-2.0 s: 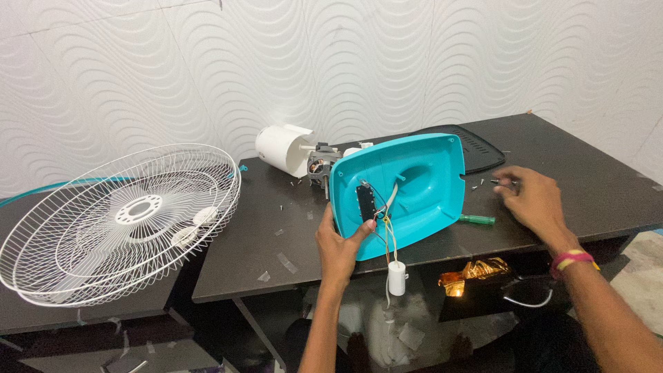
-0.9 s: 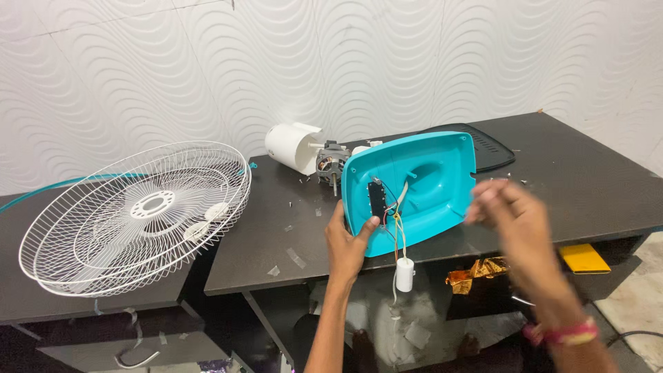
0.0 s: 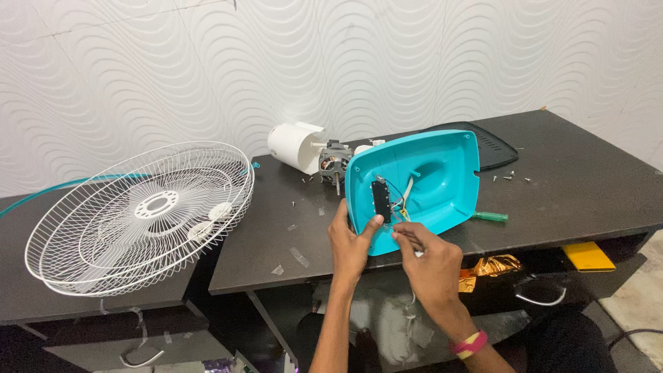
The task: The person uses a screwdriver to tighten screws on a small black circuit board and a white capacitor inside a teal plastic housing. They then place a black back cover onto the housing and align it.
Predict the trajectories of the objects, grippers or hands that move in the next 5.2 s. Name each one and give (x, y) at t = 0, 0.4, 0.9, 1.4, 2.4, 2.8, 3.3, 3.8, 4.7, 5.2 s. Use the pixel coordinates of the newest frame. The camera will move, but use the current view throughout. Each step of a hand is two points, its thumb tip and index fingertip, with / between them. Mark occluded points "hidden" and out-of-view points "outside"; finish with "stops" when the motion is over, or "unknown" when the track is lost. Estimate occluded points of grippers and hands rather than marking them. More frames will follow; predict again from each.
right hand: (395, 233)/(398, 225) (391, 234)/(395, 225) (390, 235)/(393, 226) (389, 232)/(394, 226) (385, 229)/(393, 233) (382, 237)/(403, 238) (389, 234)/(391, 228) (379, 237)/(400, 233) (387, 233)/(395, 228) (405, 230)/(419, 234)

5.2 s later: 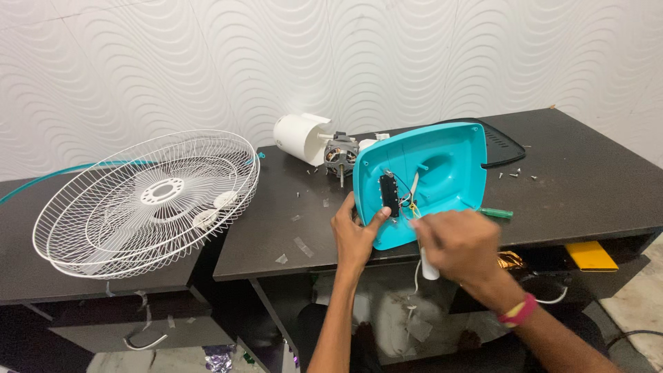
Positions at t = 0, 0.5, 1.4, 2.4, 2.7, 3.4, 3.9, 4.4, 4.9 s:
green screwdriver: (492, 212) (492, 212) (482, 200) (431, 201) (431, 203) (422, 199) (417, 194) (415, 191) (406, 183)
left hand: (389, 208)/(377, 200) (389, 209)/(368, 196) (393, 193)/(363, 178) (391, 191)/(364, 177) stops
right hand: (413, 223)/(426, 229) (501, 216)/(508, 196) (506, 213)/(510, 199) (438, 213)/(450, 199) (437, 215)/(450, 202) (425, 211)/(438, 198) (419, 189)/(437, 197) (414, 198)/(429, 192) (411, 183)/(440, 194)

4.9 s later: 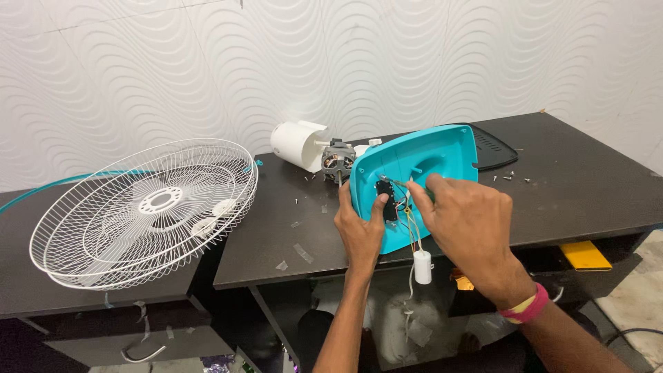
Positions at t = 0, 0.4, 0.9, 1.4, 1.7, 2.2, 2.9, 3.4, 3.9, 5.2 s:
right hand: (408, 186)/(437, 197) (404, 202)/(420, 192) (405, 196)/(422, 192) (404, 205)/(412, 188) (403, 189)/(424, 201) (402, 188)/(420, 190) (404, 190)/(420, 194) (417, 199)/(422, 176) (403, 191)/(425, 195) (416, 198)/(415, 178)

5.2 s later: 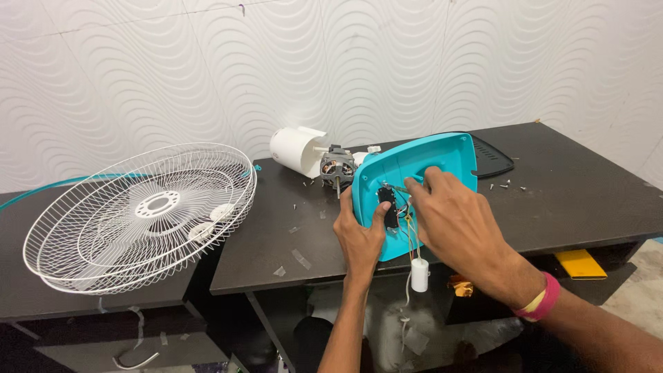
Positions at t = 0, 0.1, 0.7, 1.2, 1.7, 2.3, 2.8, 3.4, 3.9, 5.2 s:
teal plastic fan base housing: (414, 185) (415, 185) (419, 186) (419, 195) (424, 194) (426, 193) (424, 191) (424, 189) (424, 187) (423, 183)
green screwdriver: (401, 190) (400, 189) (399, 191) (439, 196) (434, 198) (419, 191) (413, 191) (411, 190) (412, 190) (410, 185)
left hand: (388, 200)/(360, 185) (389, 199)/(361, 185) (391, 201)/(364, 185) (387, 204)/(362, 186) (395, 187)/(369, 166) (395, 184)/(377, 172) (394, 184)/(378, 173) (395, 186)/(377, 172) (398, 183)/(371, 165) (401, 178)/(373, 164)
right hand: (415, 204)/(413, 183) (411, 204)/(410, 185) (410, 196)/(432, 196) (435, 205)/(435, 189) (432, 205)/(433, 194) (429, 201)/(430, 194) (422, 205)/(425, 193) (449, 203)/(427, 184) (421, 196)/(439, 205) (419, 190)/(439, 195)

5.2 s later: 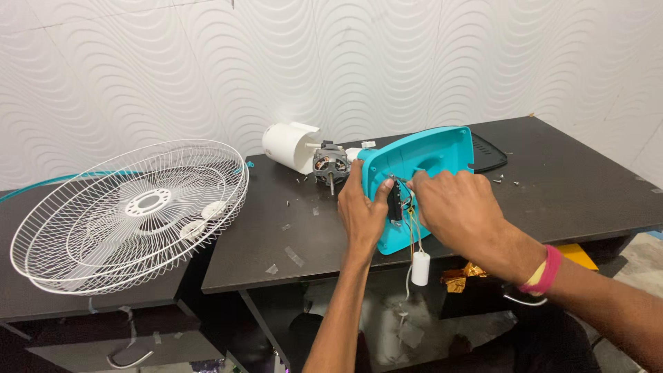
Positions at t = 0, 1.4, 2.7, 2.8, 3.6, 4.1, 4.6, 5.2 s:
green screwdriver: (404, 182) (402, 183) (416, 188) (426, 183) (439, 244) (441, 248) (433, 249) (419, 233)
left hand: (395, 176)/(367, 162) (389, 176)/(368, 164) (388, 179)/(367, 168) (391, 185)/(364, 165) (396, 217)/(378, 197) stops
right hand: (413, 188)/(433, 193) (419, 202)/(424, 188) (420, 178)/(414, 202) (428, 175)/(421, 196) (435, 250)/(441, 233) (435, 243)/(435, 247) (426, 246)/(427, 248) (424, 232)/(440, 244)

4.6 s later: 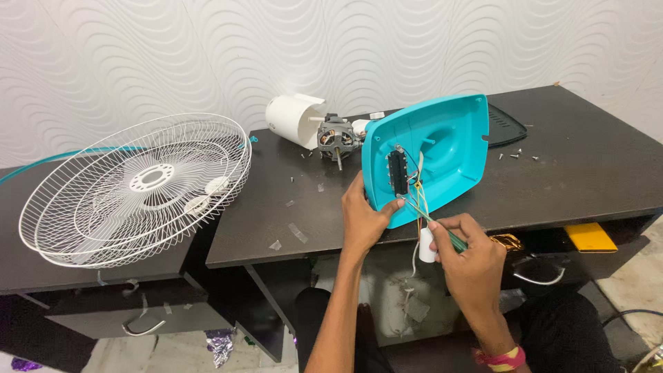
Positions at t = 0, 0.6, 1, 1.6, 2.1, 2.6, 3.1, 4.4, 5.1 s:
green screwdriver: (440, 228) (425, 211) (434, 215) (432, 217) (424, 210) (432, 215) stops
right hand: (433, 225)/(433, 227) (431, 211)/(448, 223) (430, 220)/(447, 217) (428, 222)/(443, 206) (432, 210)/(443, 219) (430, 222)/(444, 222) (432, 220)/(447, 211) (433, 223)/(447, 219) (428, 224)/(445, 222)

